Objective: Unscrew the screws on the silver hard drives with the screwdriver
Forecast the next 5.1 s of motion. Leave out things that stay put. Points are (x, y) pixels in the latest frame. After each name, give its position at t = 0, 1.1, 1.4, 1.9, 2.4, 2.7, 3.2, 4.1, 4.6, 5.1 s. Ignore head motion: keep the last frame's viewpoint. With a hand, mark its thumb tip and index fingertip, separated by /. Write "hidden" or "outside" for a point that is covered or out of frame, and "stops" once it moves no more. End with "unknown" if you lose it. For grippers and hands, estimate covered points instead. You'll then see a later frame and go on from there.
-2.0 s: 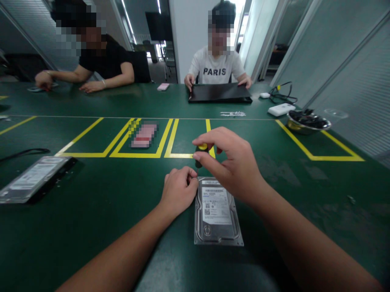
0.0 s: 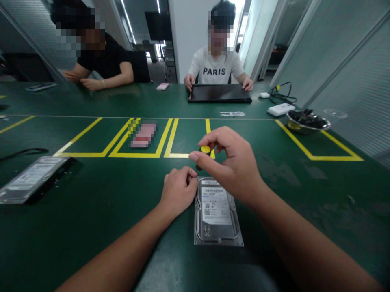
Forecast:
right hand: (192, 153)/(201, 152) (202, 150)/(198, 144) (204, 149)/(198, 140) (205, 150)/(194, 142) (199, 150)/(195, 145) (198, 151)/(193, 144) (199, 150)/(195, 146) (197, 151)/(200, 148) (208, 148)/(197, 142) (204, 149)/(196, 141)

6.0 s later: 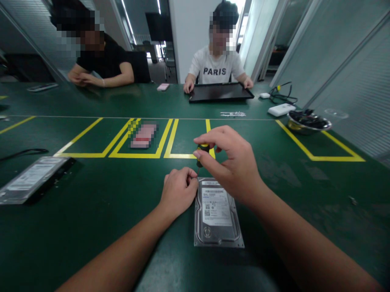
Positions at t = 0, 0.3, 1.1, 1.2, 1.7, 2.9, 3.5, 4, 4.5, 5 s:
black and yellow screwdriver: (202, 153) (199, 155) (202, 155) (202, 154) (221, 136) (279, 185) (282, 189) stops
left hand: (194, 178)/(194, 181) (194, 177)/(194, 181) (194, 177)/(194, 180) (194, 177)/(194, 181) (192, 179)/(194, 179) (220, 253)/(246, 224) (217, 250)/(242, 220) stops
right hand: (200, 152)/(194, 142) (201, 152)/(193, 146) (203, 153)/(197, 147) (202, 155)/(195, 142) (216, 142)/(214, 132) (291, 207)/(273, 194) (318, 196)/(316, 191) (335, 191)/(332, 190) (347, 195)/(349, 200) (348, 192)/(348, 197)

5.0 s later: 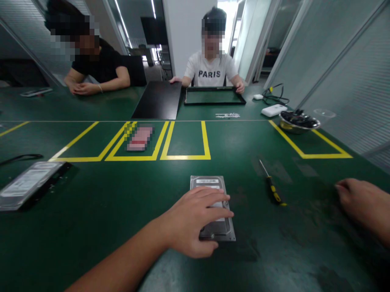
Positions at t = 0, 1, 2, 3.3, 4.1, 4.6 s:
left hand: (213, 247)/(234, 217) (214, 204)/(214, 198) (199, 188)/(200, 191) (216, 173)/(218, 173) (216, 173)/(217, 178) (216, 174)/(218, 177)
right hand: (335, 187)/(335, 192) (213, 193)/(215, 204) (215, 246)/(211, 203) (208, 246)/(206, 204) stops

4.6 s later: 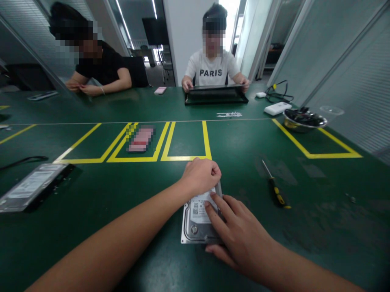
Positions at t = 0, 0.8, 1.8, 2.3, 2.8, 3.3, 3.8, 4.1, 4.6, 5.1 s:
black and yellow screwdriver: (275, 187) (275, 187) (270, 177) (267, 172) (262, 169) (247, 169) (245, 168) (245, 168) (245, 167) (242, 164)
left hand: (216, 175)/(218, 179) (214, 171)/(217, 172) (234, 237)/(221, 189) (235, 253)/(221, 189) (235, 252)/(220, 190) unknown
right hand: (208, 250)/(204, 207) (211, 251)/(206, 208) (265, 189)/(269, 186) (268, 177)/(271, 166) (270, 166)/(265, 157) (245, 171)/(249, 160) (245, 169)/(248, 159) (243, 169)/(247, 159) (245, 167)/(248, 158) (243, 165)/(244, 156)

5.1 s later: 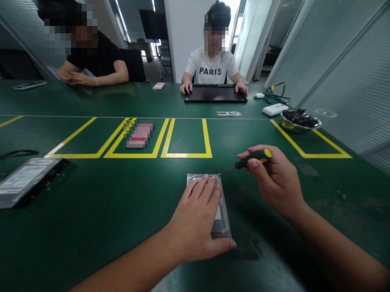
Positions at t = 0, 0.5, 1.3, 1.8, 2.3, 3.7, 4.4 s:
black and yellow screwdriver: (249, 161) (235, 150) (230, 149) stops
right hand: (249, 161)/(249, 152) (233, 147)/(230, 142) (228, 140)/(224, 137) (229, 142)/(222, 136) (228, 143)/(221, 135) (228, 145)/(223, 138) (231, 143)/(225, 136)

